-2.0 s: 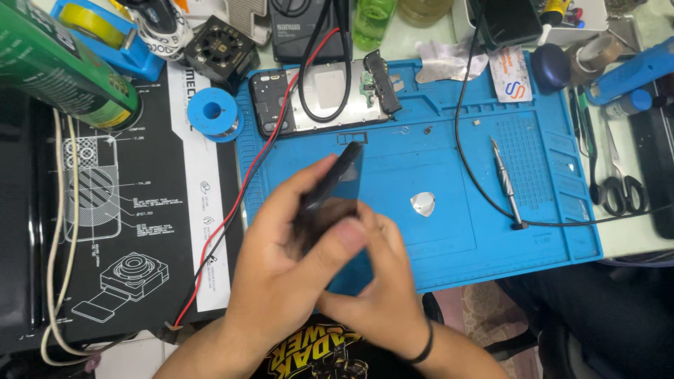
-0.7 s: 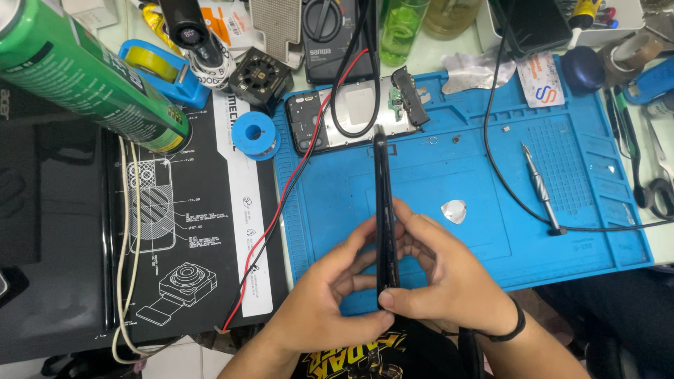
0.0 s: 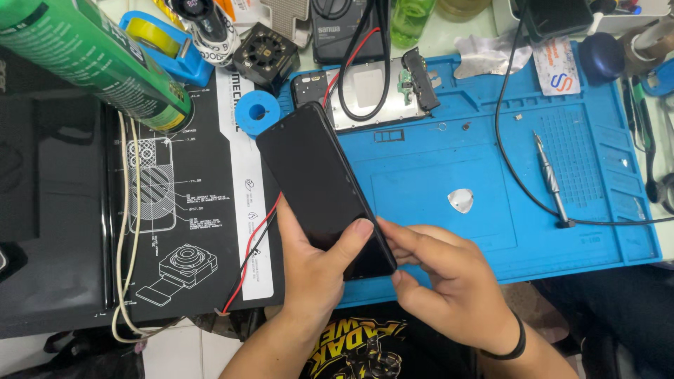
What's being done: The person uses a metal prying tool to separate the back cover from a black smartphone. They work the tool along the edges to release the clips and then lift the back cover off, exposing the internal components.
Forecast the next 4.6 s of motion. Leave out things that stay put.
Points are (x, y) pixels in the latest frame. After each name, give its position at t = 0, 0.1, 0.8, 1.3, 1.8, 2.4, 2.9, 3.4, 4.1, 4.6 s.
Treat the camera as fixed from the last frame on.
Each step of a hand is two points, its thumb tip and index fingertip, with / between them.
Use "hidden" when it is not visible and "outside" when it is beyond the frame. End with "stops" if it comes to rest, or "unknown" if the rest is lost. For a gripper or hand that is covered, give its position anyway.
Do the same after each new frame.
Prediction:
black smartphone: (324, 192) (331, 187) (327, 192) (312, 217) (308, 227) (315, 235) (313, 233) (313, 230) (319, 215) (343, 208)
triangular metal prying pick: (460, 200) (460, 200) (460, 200) (460, 208) (434, 227) (394, 258) (383, 257) (387, 252) (455, 215) (456, 216)
left hand: (365, 222)/(315, 172) (369, 228)/(304, 168) (367, 247)/(290, 162) (356, 249)/(306, 198) (357, 237)/(298, 207) (366, 242)/(302, 211) (363, 239)/(300, 214) (362, 240)/(301, 199) (360, 224)/(311, 194) (372, 254)/(330, 184)
right hand: (399, 278)/(384, 218) (400, 276)/(387, 220) (391, 273)/(385, 237) (465, 221)/(472, 201) (428, 242)/(444, 233) (397, 260)/(410, 256) (386, 256)/(393, 249) (388, 264)/(395, 256) (454, 232)/(469, 195) (361, 289)/(384, 200)

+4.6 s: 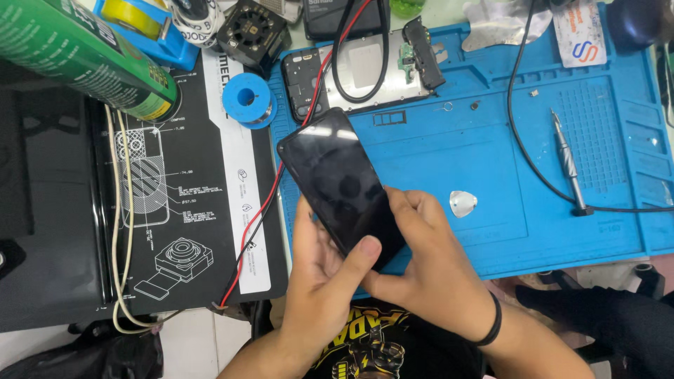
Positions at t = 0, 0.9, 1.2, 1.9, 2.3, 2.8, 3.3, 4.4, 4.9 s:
black smartphone: (342, 195) (372, 205) (377, 206) (384, 206) (386, 206) (376, 205) (384, 204) (431, 193) (432, 213)
phone back cover: hidden (368, 210) (369, 210) hidden hidden (364, 216) (362, 217) (344, 219) (346, 236)
left hand: (372, 244)/(329, 170) (398, 305)/(352, 186) (392, 299)/(352, 187) (324, 197)/(320, 171) (315, 203)/(321, 195) (388, 247)/(353, 176) (377, 223)/(346, 175) (356, 237)/(340, 177) (378, 302)/(336, 205)
right hand: (364, 277)/(387, 186) (397, 278)/(380, 198) (400, 272)/(384, 198) (415, 266)/(411, 188) (421, 267)/(414, 177) (415, 278)/(398, 181) (410, 260)/(388, 196) (475, 217)/(417, 207) (450, 249)/(426, 205)

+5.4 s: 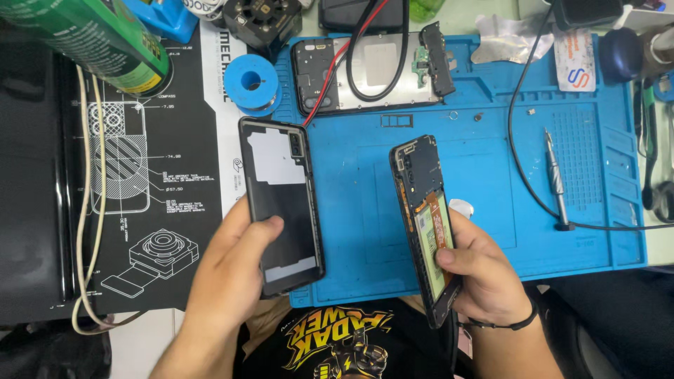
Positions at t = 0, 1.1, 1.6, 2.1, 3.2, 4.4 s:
black smartphone: (428, 230) (403, 232) (382, 229) (393, 224) (403, 227) (402, 226)
left hand: (274, 225)/(288, 194) (426, 298)/(404, 210) (410, 268)/(393, 205) (434, 275)/(413, 220) (446, 285)/(423, 220) (449, 283)/(426, 220)
right hand: (443, 253)/(417, 212) (428, 247)/(373, 249) (415, 221)/(421, 216) (414, 194)/(431, 152) (435, 190)/(451, 158) (437, 239)/(447, 197)

